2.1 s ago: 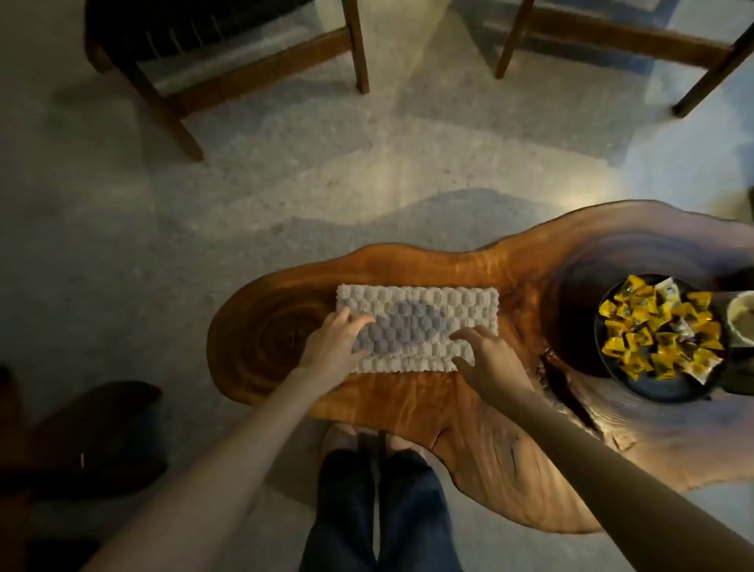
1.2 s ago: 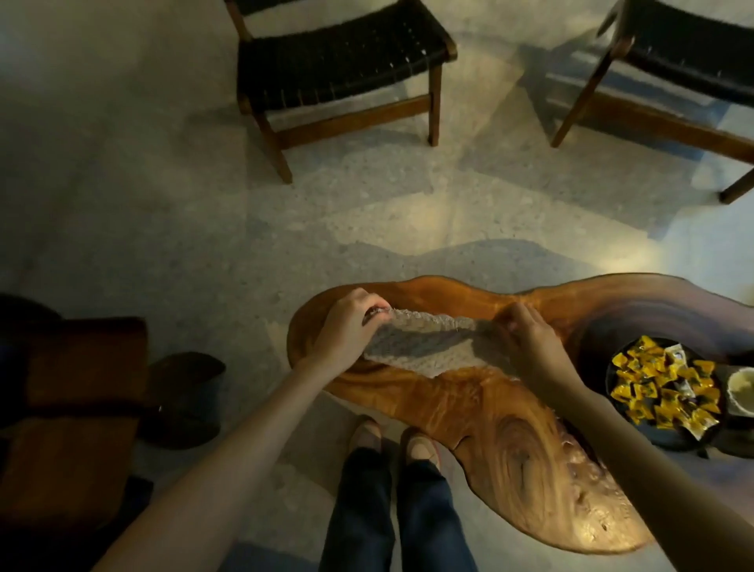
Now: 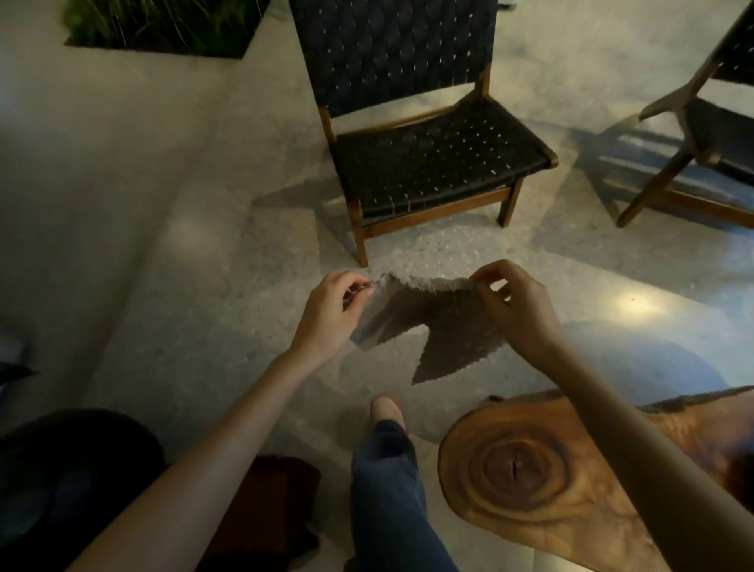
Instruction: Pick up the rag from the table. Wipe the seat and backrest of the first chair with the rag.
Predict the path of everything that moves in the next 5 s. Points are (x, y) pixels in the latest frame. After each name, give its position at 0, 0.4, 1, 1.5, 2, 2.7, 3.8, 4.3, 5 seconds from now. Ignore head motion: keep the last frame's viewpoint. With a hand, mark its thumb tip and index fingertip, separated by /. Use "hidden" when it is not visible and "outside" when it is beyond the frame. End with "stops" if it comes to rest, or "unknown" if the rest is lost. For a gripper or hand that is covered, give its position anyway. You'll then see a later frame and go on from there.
light grey textured rag: (430, 318) (403, 197) (394, 85) (382, 166) (386, 162) (393, 165) (362, 149) (353, 138) (355, 171)
left hand: (368, 286)/(366, 281) (360, 177)/(362, 177) (365, 67)/(369, 68) (371, 157)/(373, 157) (365, 141)/(365, 136) (366, 162)/(367, 152) (336, 151)/(330, 142) stops
right hand: (480, 285)/(471, 279) (448, 167)/(443, 162) (436, 67)/(432, 62) (399, 174)/(399, 167) (409, 149)/(410, 146) (421, 164)/(432, 164) (344, 152)/(346, 137) (340, 143)/(339, 130) (341, 174)/(339, 159)

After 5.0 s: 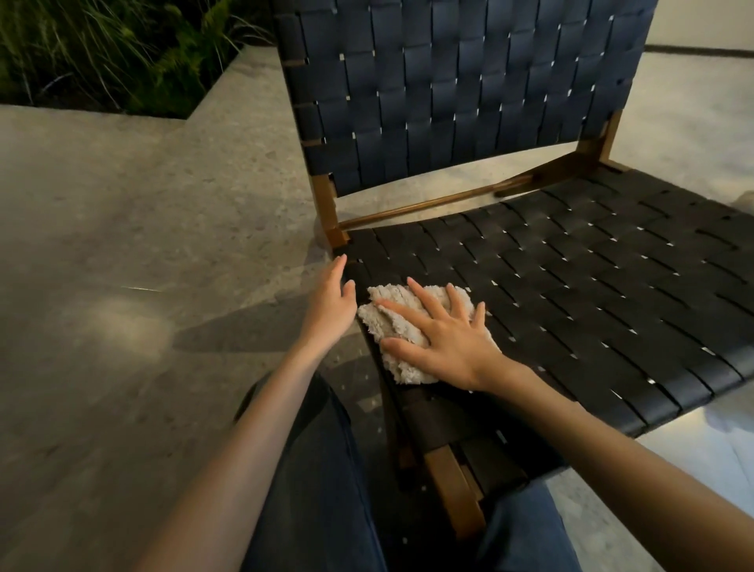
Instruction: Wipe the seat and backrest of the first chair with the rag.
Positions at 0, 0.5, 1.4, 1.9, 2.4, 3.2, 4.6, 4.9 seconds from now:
light grey textured rag: (422, 330) (383, 240) (445, 351) (514, 409) (447, 290) (435, 243) (490, 248) (480, 219)
left hand: (351, 277)/(342, 249) (351, 259)/(333, 239) (368, 285)/(365, 266) (401, 288)/(385, 262) (386, 262)/(377, 236) (395, 258)/(383, 235) (463, 275)/(450, 247) (467, 263)/(455, 235)
right hand: (384, 344)/(377, 300) (352, 236)/(354, 217) (411, 349)/(401, 311) (484, 414)/(471, 363) (416, 284)/(412, 258) (413, 242)/(415, 220) (464, 246)/(462, 222) (457, 215)/(456, 198)

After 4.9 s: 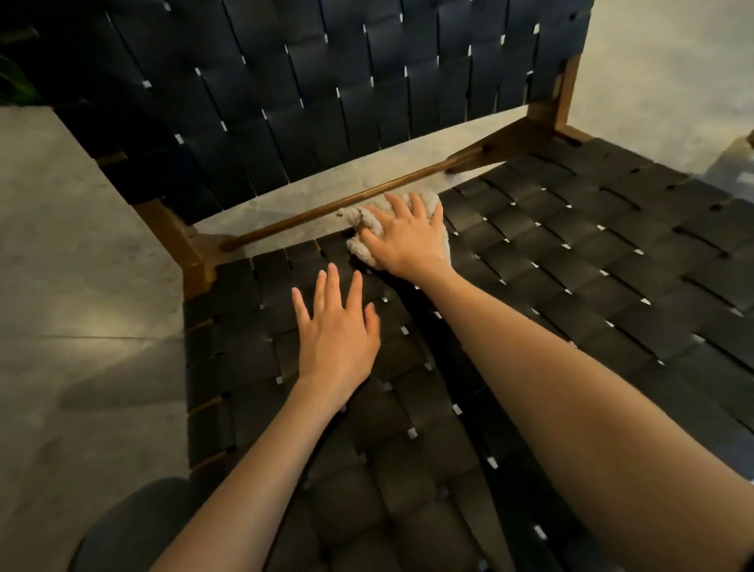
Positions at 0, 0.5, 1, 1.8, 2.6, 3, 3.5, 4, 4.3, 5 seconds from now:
light grey textured rag: (397, 228) (460, 295) (639, 457) (471, 224) (592, 280) outside (607, 251) (522, 175) (569, 181) outside
left hand: (369, 302)/(354, 262) (397, 329)/(384, 289) (438, 363)/(434, 322) (443, 283)/(425, 244) (478, 291)/(463, 254) (527, 320)/(513, 281) (512, 271)/(506, 234) (494, 246)/(487, 211) (497, 245)/(487, 208) (589, 296)/(575, 256)
right hand: (364, 227)/(367, 201) (426, 296)/(429, 261) (589, 448)/(593, 393) (435, 223)/(431, 193) (550, 274)/(553, 237) (708, 351)/(738, 303) (556, 244)/(560, 205) (490, 169)/(495, 149) (537, 174)/(547, 145) outside

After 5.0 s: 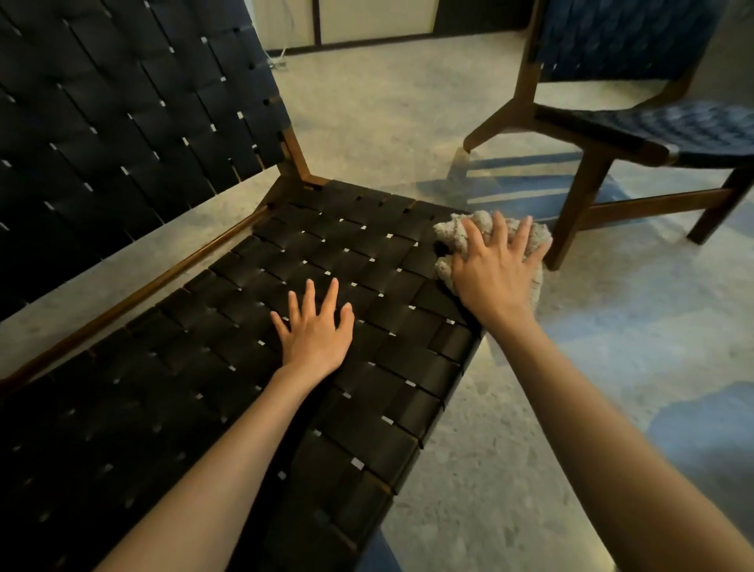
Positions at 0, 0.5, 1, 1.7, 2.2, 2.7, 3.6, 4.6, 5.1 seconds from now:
light grey textured rag: (490, 257) (397, 218) (320, 200) (297, 232) (350, 212) (374, 222) (375, 310) (465, 251) (476, 270)
left hand: (346, 303)/(331, 276) (304, 282)/(295, 255) (269, 272)/(259, 244) (230, 298)/(213, 271) (244, 304)/(219, 279) (264, 313)/(240, 287) (307, 328)/(284, 301) (339, 349)/(317, 320) (323, 364)/(313, 330)
right hand: (456, 250)/(468, 215) (362, 219)/(359, 192) (290, 200)/(287, 185) (265, 243)/(259, 225) (320, 220)/(316, 200) (342, 235)/(338, 209) (337, 317)/(329, 293) (429, 259)/(429, 229) (444, 273)/(450, 243)

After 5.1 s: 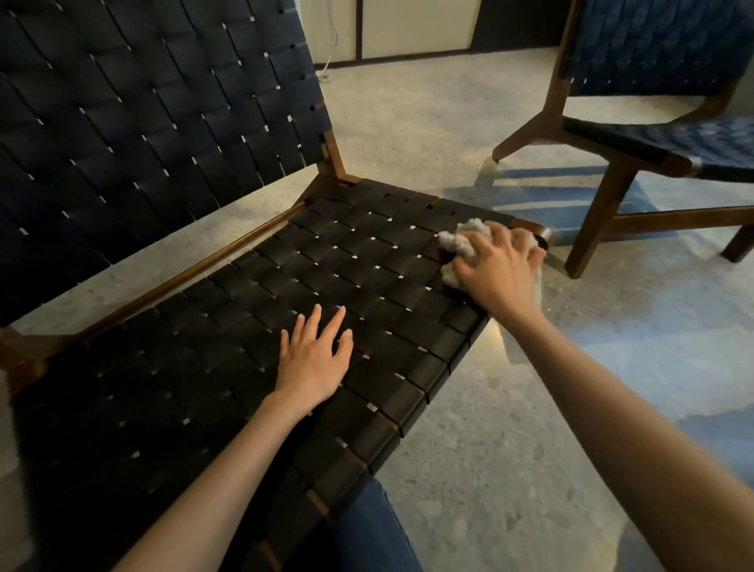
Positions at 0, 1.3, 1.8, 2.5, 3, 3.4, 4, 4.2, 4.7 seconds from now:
light grey textured rag: (488, 257) (357, 347) (347, 320) (294, 325) (299, 302) (251, 314) (256, 281) (271, 263) (103, 347)
left hand: (347, 330)/(340, 302) (171, 406)/(176, 375) (152, 398)/(149, 365) (129, 384)/(126, 354) (125, 375)/(116, 348) (121, 368)/(106, 342) (100, 356)/(87, 335) (102, 354)/(87, 334) (52, 388)/(5, 378)
right hand: (459, 259)/(465, 233) (319, 353)/(321, 322) (310, 329)/(315, 297) (255, 337)/(259, 303) (265, 307)/(270, 276) (216, 326)/(213, 291) (227, 286)/(227, 257) (237, 266)/(243, 242) (59, 354)/(61, 327)

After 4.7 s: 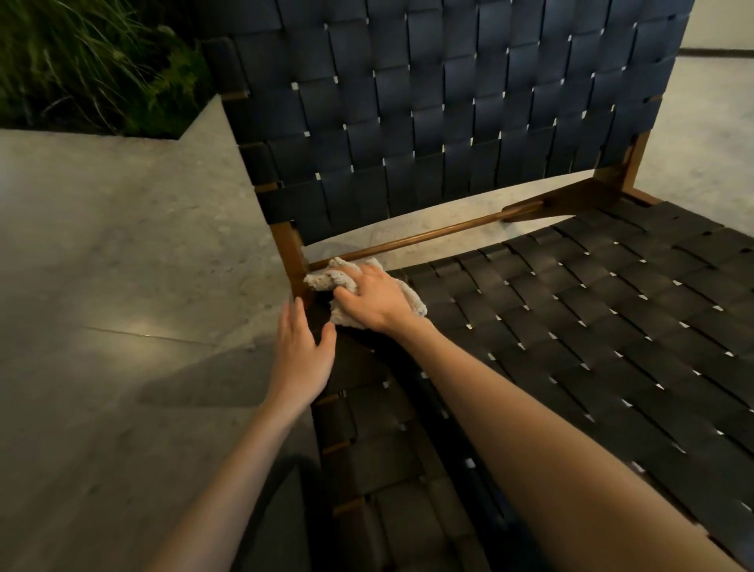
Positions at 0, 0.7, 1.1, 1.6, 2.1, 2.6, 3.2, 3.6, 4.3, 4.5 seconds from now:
light grey textured rag: (363, 292) (410, 397) (352, 294) (365, 391) (511, 502) (578, 545) outside outside outside outside
left hand: (329, 317)/(297, 291) (328, 365)/(306, 326) (318, 370)/(298, 335) (281, 398)/(266, 350) (353, 446)/(343, 392) (408, 489)/(380, 423) (397, 464)/(397, 422) (387, 473)/(400, 430) (508, 555)/(524, 496) outside/(616, 510)
right hand: (336, 287)/(337, 261) (372, 399)/(359, 351) (321, 294)/(326, 266) (328, 399)/(313, 366) (458, 499)/(449, 429) (517, 530)/(509, 459) outside/(446, 553) outside/(444, 568) outside/(659, 566) (718, 539)/outside

